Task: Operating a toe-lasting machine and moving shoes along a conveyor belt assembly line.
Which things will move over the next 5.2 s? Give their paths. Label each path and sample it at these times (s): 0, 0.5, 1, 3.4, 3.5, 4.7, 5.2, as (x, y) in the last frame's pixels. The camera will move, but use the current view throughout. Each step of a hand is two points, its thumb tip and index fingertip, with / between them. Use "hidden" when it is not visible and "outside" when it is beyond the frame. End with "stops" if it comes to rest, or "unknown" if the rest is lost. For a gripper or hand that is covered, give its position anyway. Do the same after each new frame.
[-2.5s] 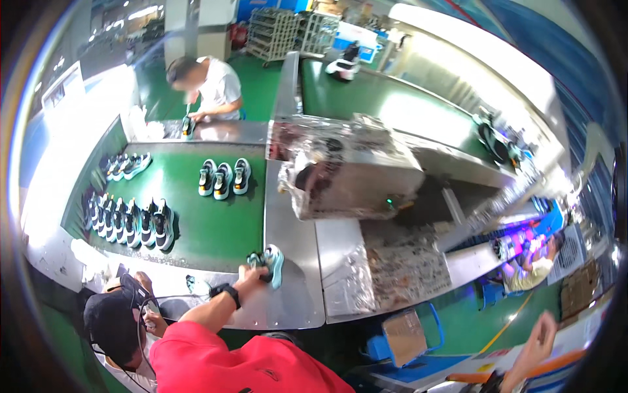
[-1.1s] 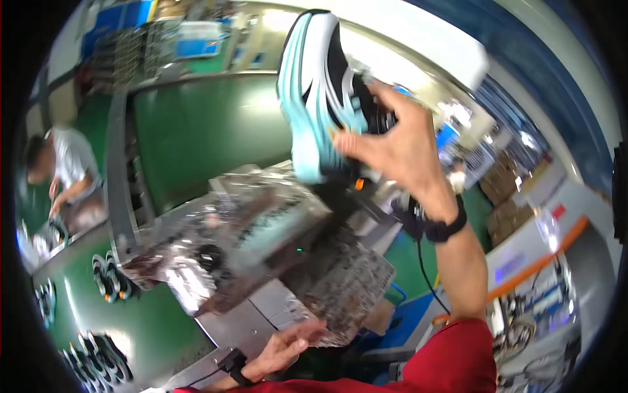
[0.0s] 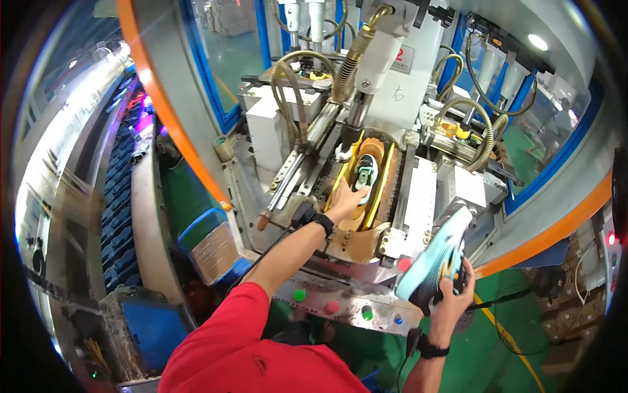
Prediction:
black and turquoise sneaker: (438, 261) (447, 196) (371, 184) hidden hidden hidden hidden
black and turquoise sneaker: (365, 177) (359, 185) (224, 229) outside outside outside outside
left hand: (367, 190)/(345, 179) (360, 194)/(359, 195) (217, 269)/(218, 256) outside outside outside outside
right hand: (447, 281)/(462, 260) (457, 199)/(465, 190) (367, 170)/(375, 164) unknown

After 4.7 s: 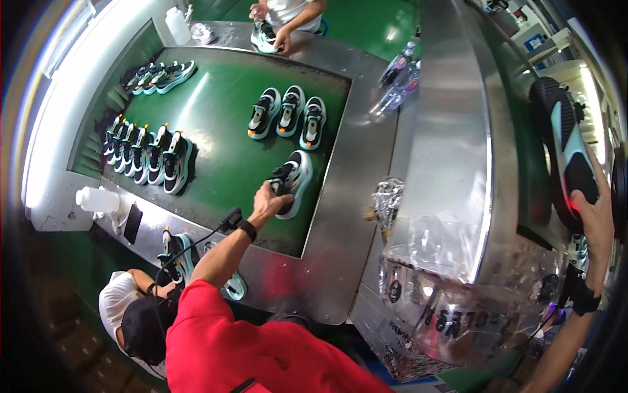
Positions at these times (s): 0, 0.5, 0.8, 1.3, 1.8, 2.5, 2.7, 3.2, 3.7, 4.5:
black and turquoise sneaker: (292, 183) (343, 128) stops
black and turquoise sneaker: (567, 152) (597, 274) outside outside outside outside outside outside stops
left hand: (290, 194)/(274, 184) (345, 233)/(347, 224) (418, 391)/outside outside outside outside outside outside outside outside

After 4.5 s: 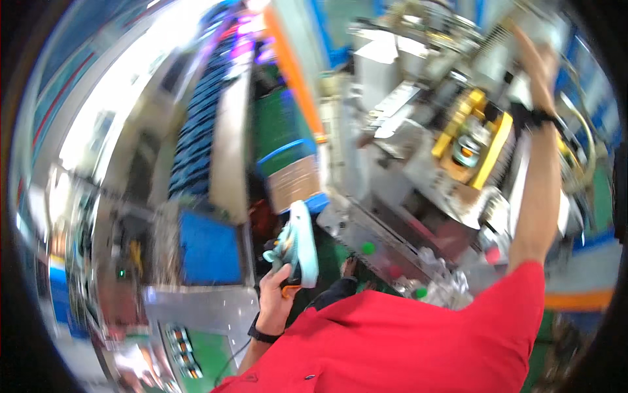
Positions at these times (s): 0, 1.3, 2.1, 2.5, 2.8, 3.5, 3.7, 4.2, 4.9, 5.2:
black and turquoise sneaker: (294, 246) (181, 325) hidden hidden hidden hidden hidden hidden hidden hidden
black and turquoise sneaker: hidden (81, 247) (82, 223) (76, 249) (184, 204) (494, 269) (508, 284) (480, 167) (451, 152) (451, 152)
black and turquoise sneaker: hidden hidden hidden hidden (218, 254) (459, 157) (459, 146) (420, 167) (300, 200) (317, 208)
left hand: (282, 269)/(286, 262) (182, 326)/(186, 328) (208, 305)/(213, 301) (131, 292)/(121, 257) (177, 238)/(180, 211) (455, 166)/(436, 152) (463, 166)/(448, 148) (404, 191)/(408, 189) (280, 235)/(283, 230) (290, 244)/(293, 237)
right hand: (501, 37)/(511, 42) (72, 239)/(70, 217) (70, 233)/(65, 214) (88, 264)/(54, 252) (157, 237)/(155, 182) (494, 287)/(514, 277) (506, 299)/(525, 295) (488, 156)/(500, 157) (380, 204)/(382, 196) (354, 233)/(356, 226)

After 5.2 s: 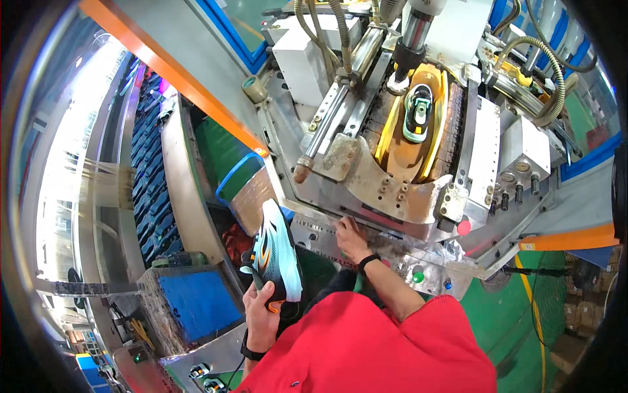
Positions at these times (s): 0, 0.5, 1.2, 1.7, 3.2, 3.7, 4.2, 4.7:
black and turquoise sneaker: (275, 255) (264, 280) (251, 366) outside hidden hidden hidden hidden
black and turquoise sneaker: (75, 287) (75, 287) (75, 287) (75, 287) (207, 329) (404, 225) (511, 253) (442, 130)
black and turquoise sneaker: hidden hidden hidden hidden hidden (430, 168) (420, 121) (373, 173)
left hand: (269, 283)/(270, 273) (278, 291)/(279, 281) (265, 357)/(268, 356) outside (168, 364)/(189, 344) (389, 257)/(375, 208) (423, 136)/(406, 117) (360, 191)/(362, 180)
right hand: (336, 233)/(335, 225) (324, 259)/(317, 252) outside (97, 368)/(90, 360) (177, 355)/(156, 360) (411, 253)/(426, 224) (508, 269)/(526, 254) (448, 118)/(463, 118)

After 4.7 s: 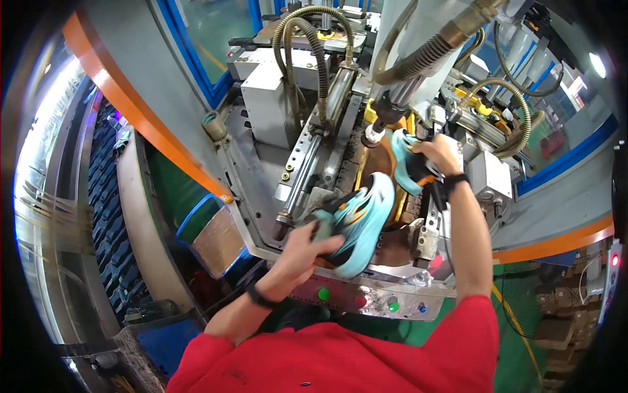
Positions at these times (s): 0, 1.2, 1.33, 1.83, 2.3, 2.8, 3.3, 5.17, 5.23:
black and turquoise sneaker: hidden hidden hidden hidden hidden hidden hidden (404, 191) (404, 205)
black and turquoise sneaker: (410, 162) (385, 159) (385, 159) hidden hidden hidden hidden hidden hidden
black and turquoise sneaker: (357, 224) (258, 336) (260, 338) (261, 377) outside outside hidden hidden hidden
black and turquoise sneaker: hidden hidden hidden hidden hidden hidden hidden (476, 204) (467, 190)
left hand: (339, 239)/(337, 225) (252, 353)/(248, 345) (255, 354)/(252, 345) (269, 376)/(268, 372) outside outside outside (394, 188)/(391, 185) (398, 209)/(398, 206)
right hand: (415, 149)/(429, 147) (305, 273)/(304, 266) (304, 273)/(303, 266) (310, 266)/(307, 261) (100, 350)/(94, 351) unknown

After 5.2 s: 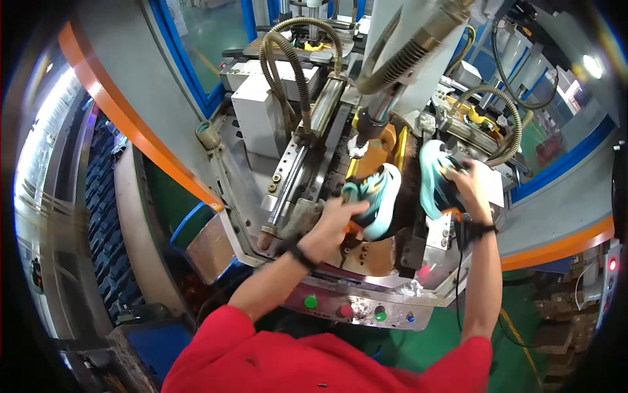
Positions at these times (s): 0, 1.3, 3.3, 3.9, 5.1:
black and turquoise sneaker: (373, 201) (249, 357) hidden hidden hidden
black and turquoise sneaker: (442, 181) (377, 162) hidden hidden hidden
left hand: (366, 205)/(367, 202) (265, 378)/(257, 371) outside outside (387, 178)/(377, 173)
right hand: (449, 172)/(459, 165) (299, 280)/(297, 273) unknown

